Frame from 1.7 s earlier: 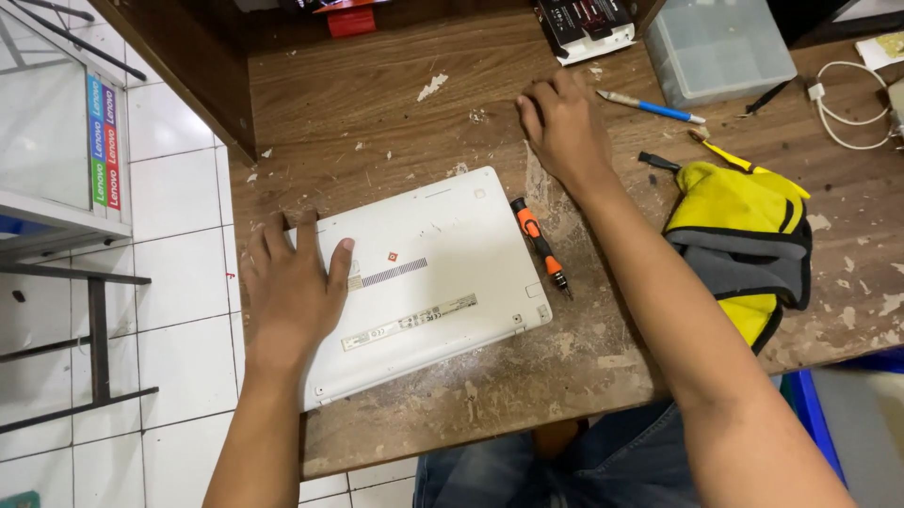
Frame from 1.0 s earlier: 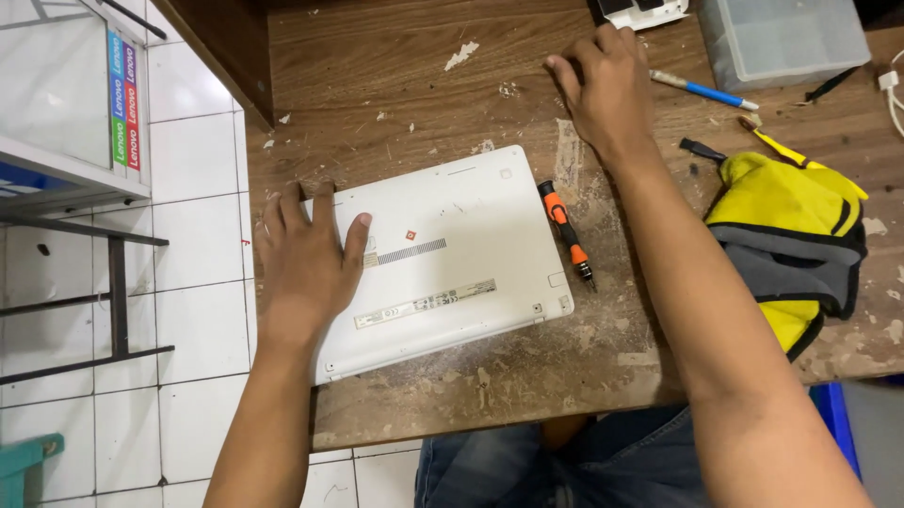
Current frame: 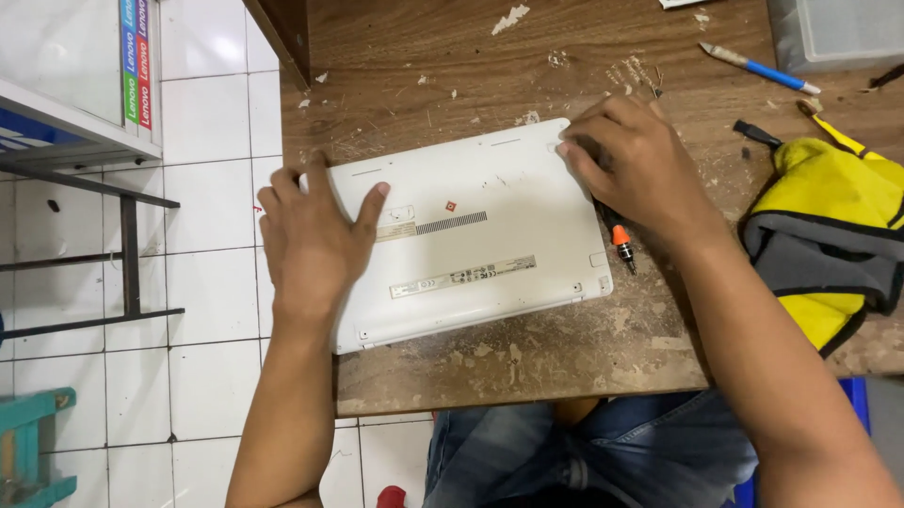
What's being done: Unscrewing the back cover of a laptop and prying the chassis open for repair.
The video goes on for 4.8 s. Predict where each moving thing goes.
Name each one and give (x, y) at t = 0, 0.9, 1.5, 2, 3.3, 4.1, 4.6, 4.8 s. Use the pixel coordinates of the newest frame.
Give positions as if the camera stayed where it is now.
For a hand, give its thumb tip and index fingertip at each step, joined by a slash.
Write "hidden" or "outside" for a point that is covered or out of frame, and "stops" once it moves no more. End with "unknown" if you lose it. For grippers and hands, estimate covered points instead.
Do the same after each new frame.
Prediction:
white ASUS laptop: (458, 233) (461, 219) (481, 272) (487, 293) (471, 272) (471, 244) (472, 231) (469, 230)
left hand: (382, 187)/(314, 160) (288, 136)/(287, 168) (214, 258)/(260, 258) (221, 337)/(234, 251) (263, 445)/(283, 395) (328, 370)/(303, 311) (389, 329)/(336, 287) (389, 324)/(335, 287)
right hand: (564, 148)/(567, 137) (602, 178)/(637, 144) (772, 205)/(670, 198) (761, 232)/(674, 219) (650, 14)/(652, 73) (698, 46)/(691, 22) (698, 49)/(706, 29) (678, 54)/(693, 41)

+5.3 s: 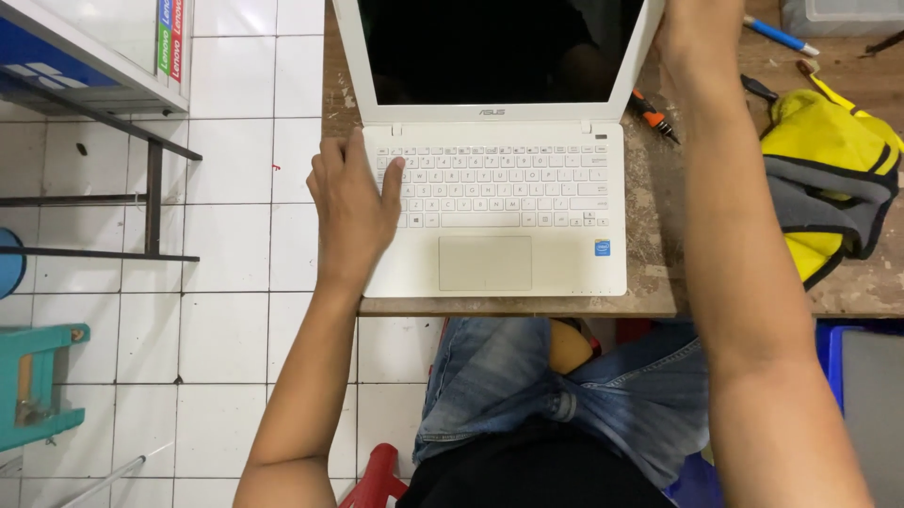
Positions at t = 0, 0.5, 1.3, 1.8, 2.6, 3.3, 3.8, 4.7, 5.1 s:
white ASUS laptop: (492, 144) (491, 147) (490, 145) (490, 143) (493, 151) (487, 185) (477, 174) (407, 174) (360, 184)
left hand: (396, 165)/(360, 137) (386, 135)/(359, 144) (380, 134)/(364, 138) (386, 131)/(365, 145) (325, 81)/(351, 104) (340, 141)/(341, 180) (292, 123)/(331, 162) (266, 203)/(324, 184) (265, 195)/(321, 168)
right hand: (634, 12)/outside (591, 127)/(619, 134) (592, 125)/(620, 133) (587, 127)/(629, 144) (630, 302)/(635, 223) (697, 232)/(662, 197) (681, 158)/(661, 154) (527, 159)/(544, 161) (364, 179)/(377, 177)

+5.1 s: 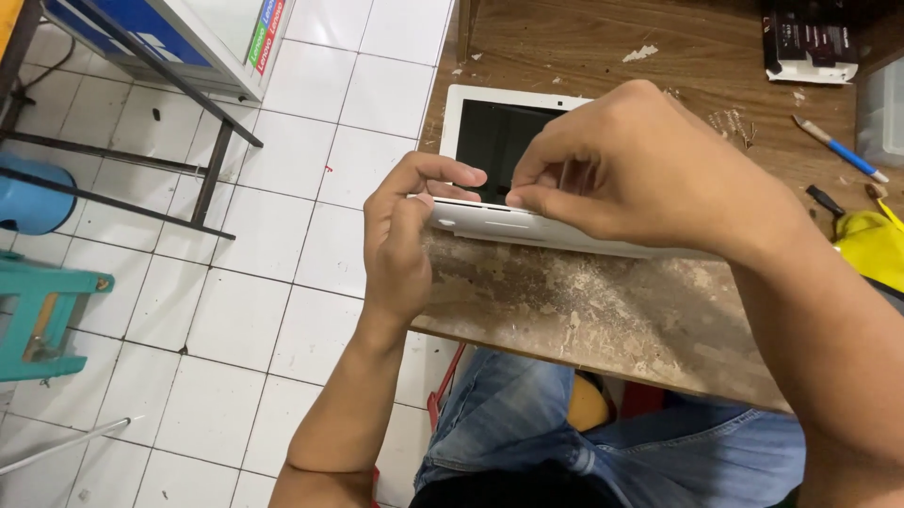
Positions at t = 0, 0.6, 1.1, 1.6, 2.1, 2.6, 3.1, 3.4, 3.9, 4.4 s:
white ASUS laptop: (508, 209) (488, 203) (532, 207) (584, 210) (601, 212) (623, 213) (632, 210) (661, 199) (715, 205) (739, 207)
left hand: (424, 200)/(474, 187) (427, 199)/(411, 193) (475, 214)/(466, 212) (517, 228)/(510, 213) (505, 223)/(502, 209) (535, 227)/(502, 212) (655, 256)/(608, 219) (725, 265)/(675, 223) (778, 270)/(754, 240) (795, 276)/(786, 245)
right hand: (515, 206)/(524, 206) (533, 198)/(542, 218) (596, 208)/(606, 219) (740, 231)/(726, 244) (764, 244)/(782, 257) (824, 256)/(831, 263) (819, 263)/(851, 267) (836, 260)/(849, 259) (838, 250)/(854, 249) (832, 254)/(836, 248)

